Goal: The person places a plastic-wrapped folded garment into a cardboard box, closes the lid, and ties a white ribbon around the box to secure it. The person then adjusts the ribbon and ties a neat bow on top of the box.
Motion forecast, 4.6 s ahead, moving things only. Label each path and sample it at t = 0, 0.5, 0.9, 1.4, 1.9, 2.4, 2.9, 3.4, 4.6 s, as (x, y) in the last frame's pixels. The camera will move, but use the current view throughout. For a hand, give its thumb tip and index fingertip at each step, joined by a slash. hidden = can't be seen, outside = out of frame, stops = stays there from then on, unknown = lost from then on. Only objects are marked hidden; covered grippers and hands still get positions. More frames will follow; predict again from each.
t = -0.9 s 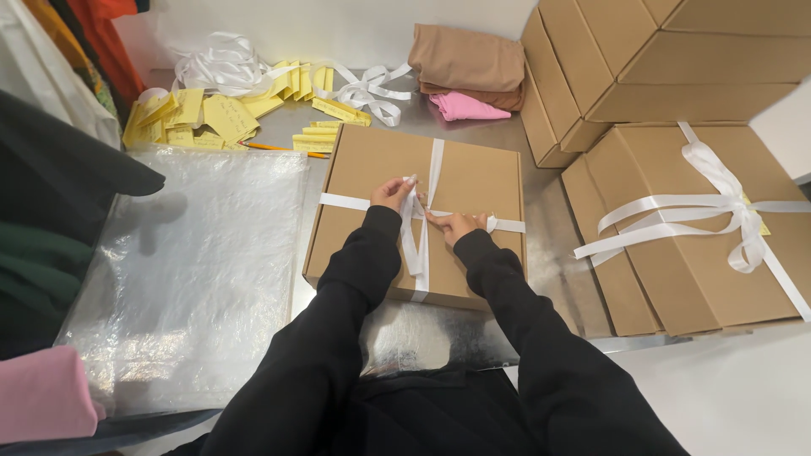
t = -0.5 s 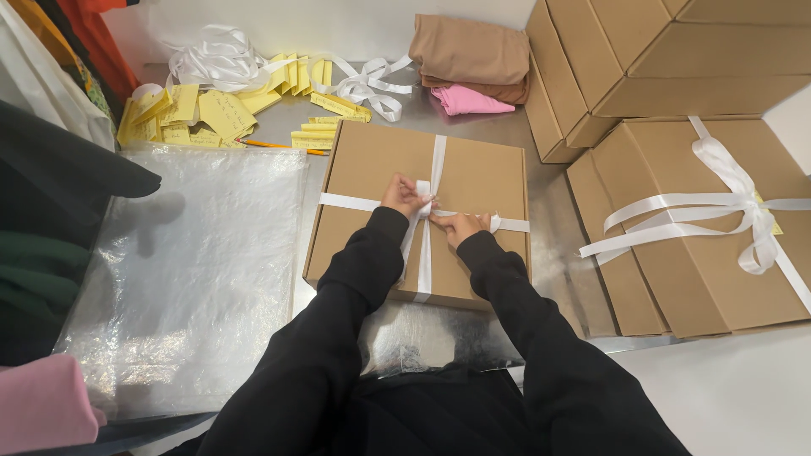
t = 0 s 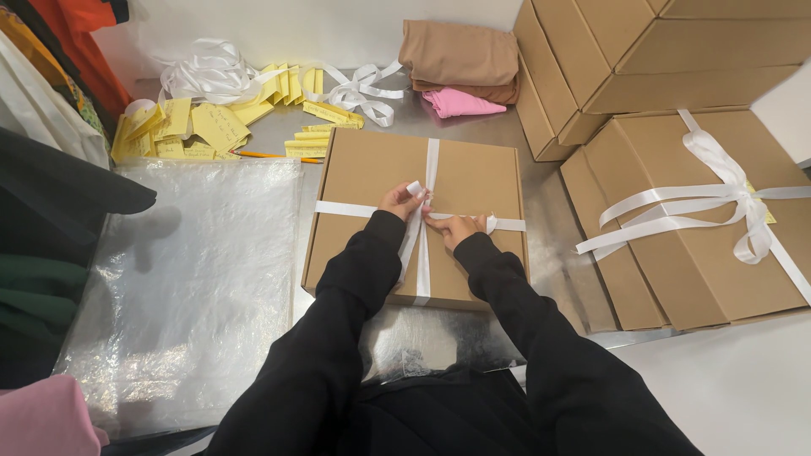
white satin ribbon: (423, 212) (431, 214) (437, 218) (440, 214) (438, 213) (439, 213) (439, 216) (438, 213) (433, 211)
left hand: (427, 193)/(426, 188) (433, 199)/(434, 203) (431, 208)/(435, 208) (431, 199)/(435, 202) (432, 203)/(436, 203) (436, 207)/(440, 208) (431, 203)/(435, 205) (431, 199)/(433, 199) (423, 200)/(430, 200)
right hand: (445, 229)/(424, 221) (449, 217)/(448, 197) (469, 225)/(471, 224) (458, 221)/(462, 213) (467, 215)/(469, 207) (473, 207)/(477, 197) (463, 237)/(471, 229) (443, 214)/(453, 203) (442, 213)/(441, 203)

